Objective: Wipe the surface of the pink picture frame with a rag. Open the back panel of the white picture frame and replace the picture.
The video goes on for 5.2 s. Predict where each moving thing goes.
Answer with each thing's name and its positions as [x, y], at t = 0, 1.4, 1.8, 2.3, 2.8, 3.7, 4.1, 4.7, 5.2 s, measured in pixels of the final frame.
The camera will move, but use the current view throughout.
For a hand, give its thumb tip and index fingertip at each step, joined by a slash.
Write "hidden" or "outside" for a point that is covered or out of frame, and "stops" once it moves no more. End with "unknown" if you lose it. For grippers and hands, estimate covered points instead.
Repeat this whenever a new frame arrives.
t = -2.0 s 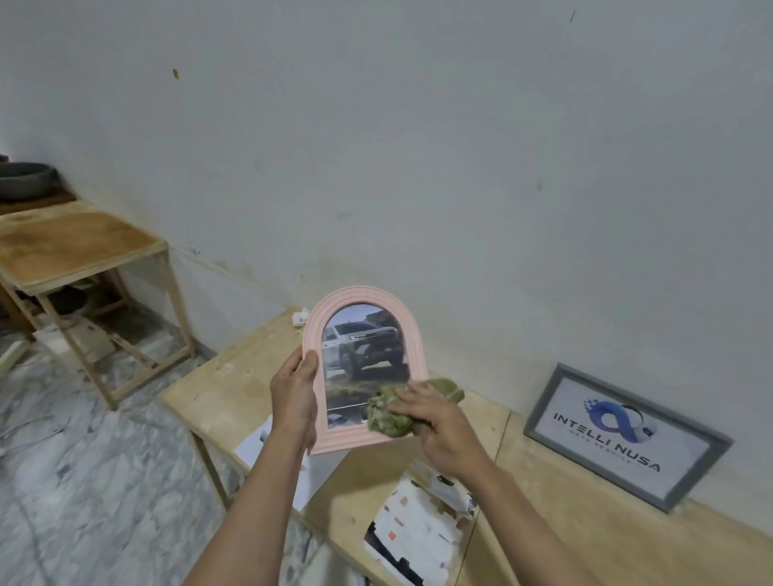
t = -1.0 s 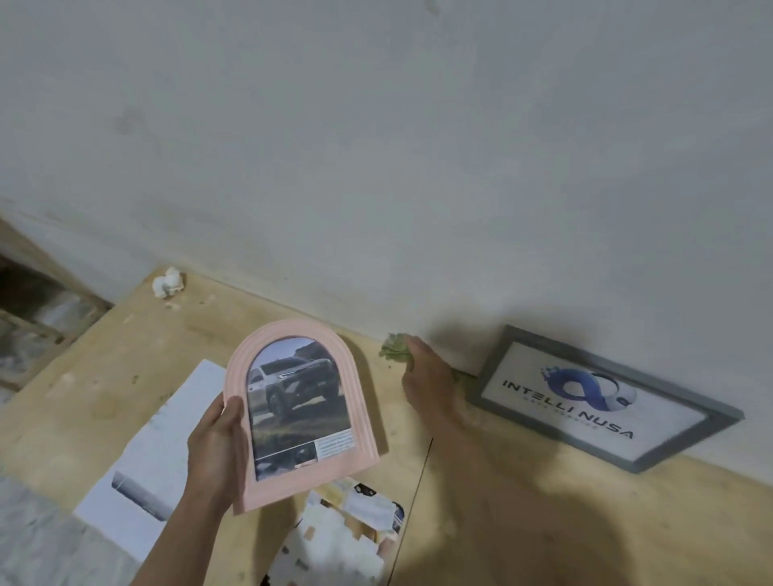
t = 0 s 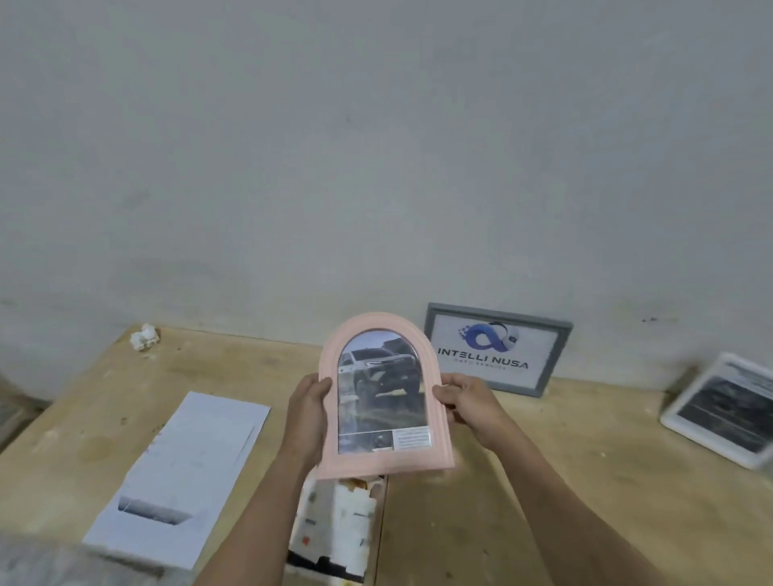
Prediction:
pink arched picture frame: [383, 396] [621, 362] stops
white picture frame: [728, 410] [728, 410] [728, 410] [728, 410] [727, 413] [610, 434] [536, 491] [505, 552] [502, 553]
brown back panel with stand: hidden hidden hidden hidden hidden [643, 430] [557, 494] [522, 549] [520, 547]
left hand: [327, 384]/[337, 390] [583, 364]/[584, 359] [585, 364]/[582, 362] [635, 379]/[644, 380] [714, 371]/[710, 368] [606, 418]/[613, 423] [498, 477]/[507, 485] [465, 536]/[465, 540] [473, 497]/[464, 498]
right hand: [436, 391]/[426, 385] [654, 374]/[659, 368] [651, 372]/[655, 360] [701, 421]/[723, 403] outside [691, 490]/[692, 461] [626, 539]/[613, 536] outside/[582, 581] outside/[585, 560]

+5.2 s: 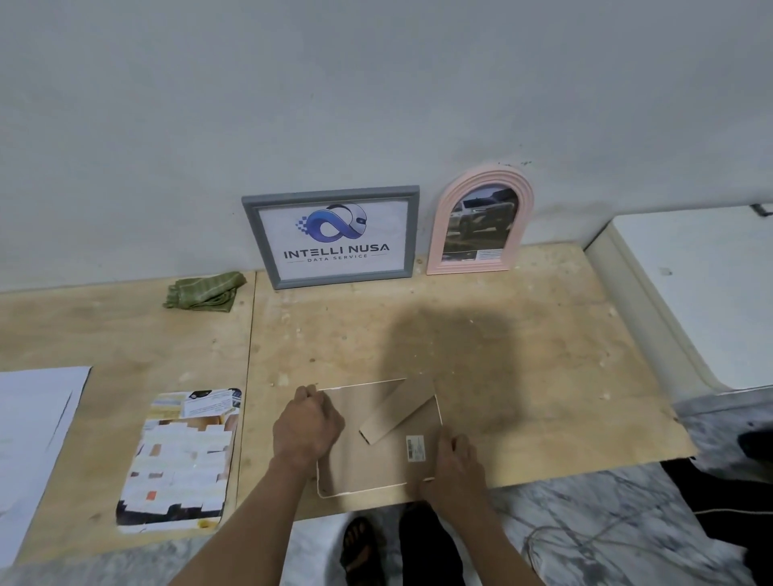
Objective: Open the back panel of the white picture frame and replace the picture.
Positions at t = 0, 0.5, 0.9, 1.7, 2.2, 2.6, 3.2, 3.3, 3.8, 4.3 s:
left hand: [326, 404]/[321, 406] [332, 396]/[322, 398] [337, 391]/[324, 396] [325, 390]/[318, 403] [328, 396]/[314, 411] [325, 398]/[312, 412] [326, 396]/[311, 413] [325, 394]/[310, 410] [312, 397]/[308, 411] [322, 402]/[313, 416]

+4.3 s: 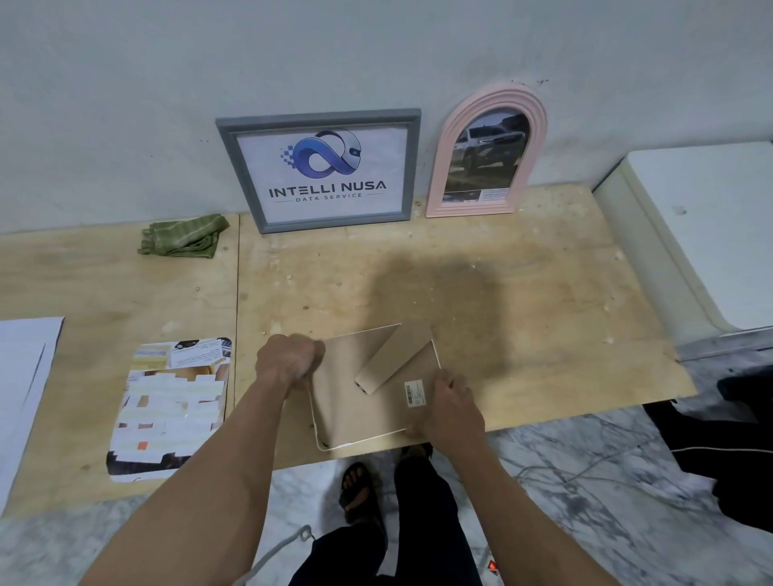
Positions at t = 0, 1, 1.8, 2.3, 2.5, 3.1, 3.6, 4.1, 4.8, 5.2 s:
white picture frame: [376, 385] [376, 387] [373, 387] [379, 386] [374, 385] [378, 379] [362, 383] [348, 386] [376, 377] [375, 379]
brown back panel with stand: [376, 384] [376, 385] [363, 385] [367, 384] [362, 383] [364, 376] [348, 381] [336, 382] [341, 376] [437, 353]
left hand: [318, 348]/[310, 362] [320, 352]/[308, 364] [296, 384]/[295, 377] [307, 387]/[303, 383] [297, 388]/[295, 381] [317, 374]/[302, 367] [290, 379]/[285, 372] [270, 381]/[266, 372] [270, 378]/[267, 367] [368, 346]/[372, 334]
right hand: [406, 427]/[441, 373] [405, 429]/[441, 372] [416, 426]/[442, 374] [424, 423]/[445, 382] [418, 422]/[436, 367] [416, 419]/[432, 374] [416, 420]/[425, 377] [409, 431]/[413, 381] [426, 408]/[439, 371] [515, 363]/[509, 364]

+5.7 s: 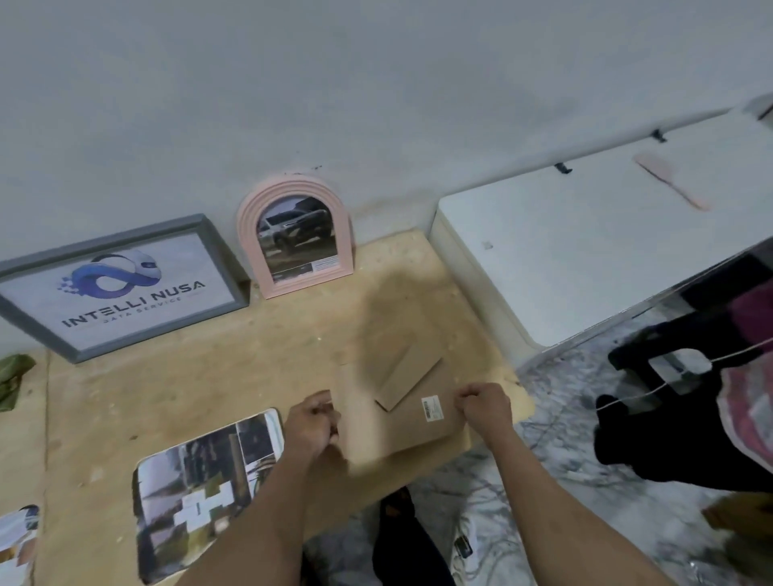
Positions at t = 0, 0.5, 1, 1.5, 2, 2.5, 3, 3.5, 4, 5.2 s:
dark car picture with white patch: [208, 493] [208, 493] [184, 506] [188, 501] [91, 520] outside outside outside stops
car interior picture with white patchwork back: [16, 546] [16, 546] [16, 546] [16, 546] [16, 546] [16, 546] [16, 546] outside outside [119, 502]
left hand: [323, 426]/[337, 407] [278, 423]/[288, 412] [144, 508]/[135, 501] [136, 516]/[121, 526] [18, 579]/[25, 582] outside outside outside outside outside
right hand: [462, 400]/[454, 396] [398, 398]/[393, 400] [256, 481]/[263, 449] [257, 467]/[276, 443] [179, 458]/[174, 470] outside outside outside outside/[1, 542] [169, 455]/[177, 460]

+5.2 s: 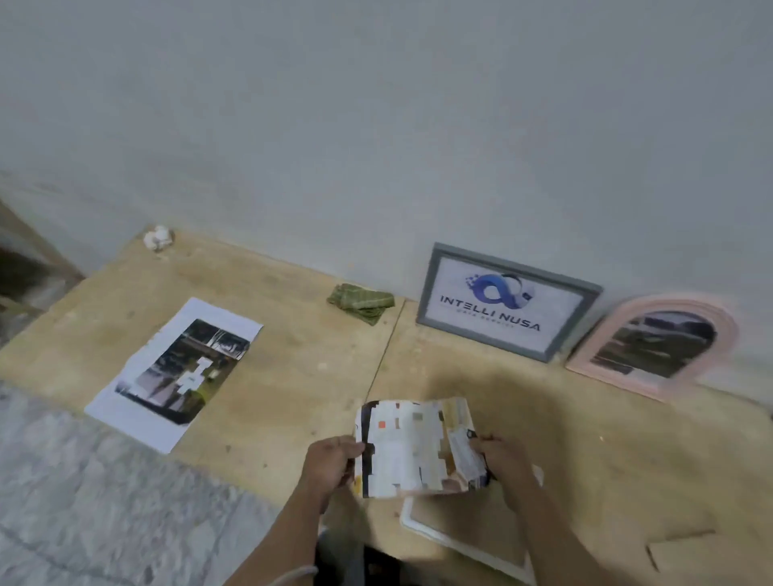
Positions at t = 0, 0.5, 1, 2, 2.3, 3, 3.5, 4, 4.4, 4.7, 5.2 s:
white picture frame: [471, 522] [471, 522] [471, 522] [471, 522] [471, 522] [471, 522] [471, 522] [488, 484] [488, 415] [479, 387] [476, 393]
brown back panel with stand: [682, 556] [682, 556] [682, 556] [682, 556] [673, 552] [491, 492] [478, 501] [499, 486] [495, 423] [483, 396] [478, 404]
car interior picture with white patchwork back: [418, 447] [484, 514] [475, 499] [477, 509] [477, 509] [477, 509] hidden hidden hidden hidden hidden
left hand: [359, 456]/[361, 460] [427, 489]/[427, 489] [434, 457]/[429, 437] [584, 496]/[580, 498] [605, 498]/[587, 501] [424, 469]/[434, 476] [421, 476]/[426, 473] [433, 463]/[436, 465] [433, 413]/[442, 401] [420, 406]/[425, 373] [433, 349]/[435, 358]
right hand: [471, 445]/[469, 451] [540, 542]/[539, 547] [528, 506]/[537, 489] [698, 584]/[718, 579] outside [552, 531]/[548, 528] [540, 537]/[536, 528] [551, 493]/[542, 500] [541, 473]/[544, 447] [527, 444]/[540, 418] [568, 370]/[557, 372]

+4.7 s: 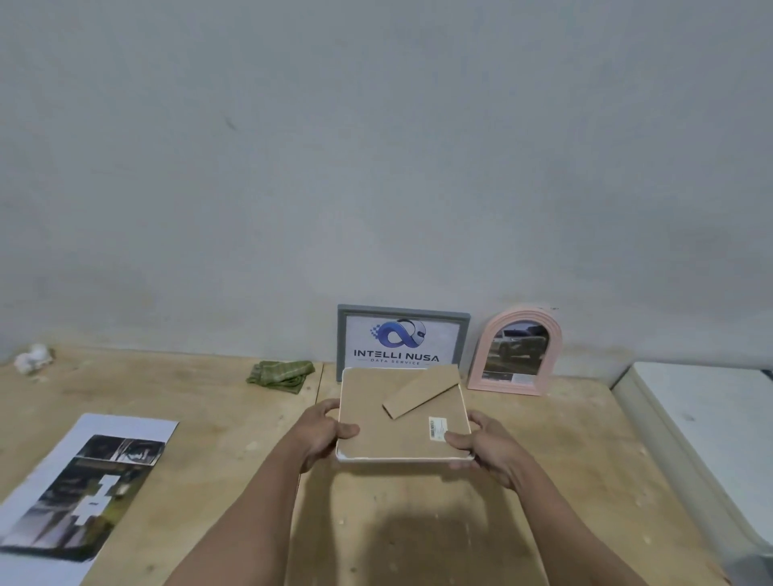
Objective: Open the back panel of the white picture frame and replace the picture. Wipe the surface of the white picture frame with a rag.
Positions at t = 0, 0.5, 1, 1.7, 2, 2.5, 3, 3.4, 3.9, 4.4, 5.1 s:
green rag: [280, 375] [280, 375] [280, 375] [280, 375] [280, 375] [280, 375] [280, 375] [270, 376] [274, 384] [263, 380] [211, 335]
white picture frame: [402, 414] [399, 418] [390, 418] [356, 380] [361, 369] [289, 403] [215, 418] [208, 419] [204, 425] [198, 434] [202, 397]
car interior picture with white patchwork back: hidden hidden hidden hidden [362, 368] [289, 403] [213, 416] [207, 416] [203, 421] [197, 430] [200, 396]
left hand: [354, 438]/[354, 410] [355, 383]/[359, 391] [346, 364]/[352, 368] [360, 347]/[373, 376] [333, 390]/[342, 374] [252, 427]/[258, 434] [168, 418]/[184, 417] [171, 419]/[179, 426] [166, 423]/[176, 423] [159, 434]/[168, 435] [154, 399]/[161, 385]
right hand: [444, 441]/[450, 420] [456, 371]/[449, 375] [445, 393]/[445, 381] [382, 399]/[370, 382] [392, 350]/[396, 340] [341, 371]/[342, 395] [253, 375]/[249, 401] [268, 362]/[271, 363] [270, 360]/[273, 369] [259, 367]/[257, 374] [226, 334]/[193, 318]

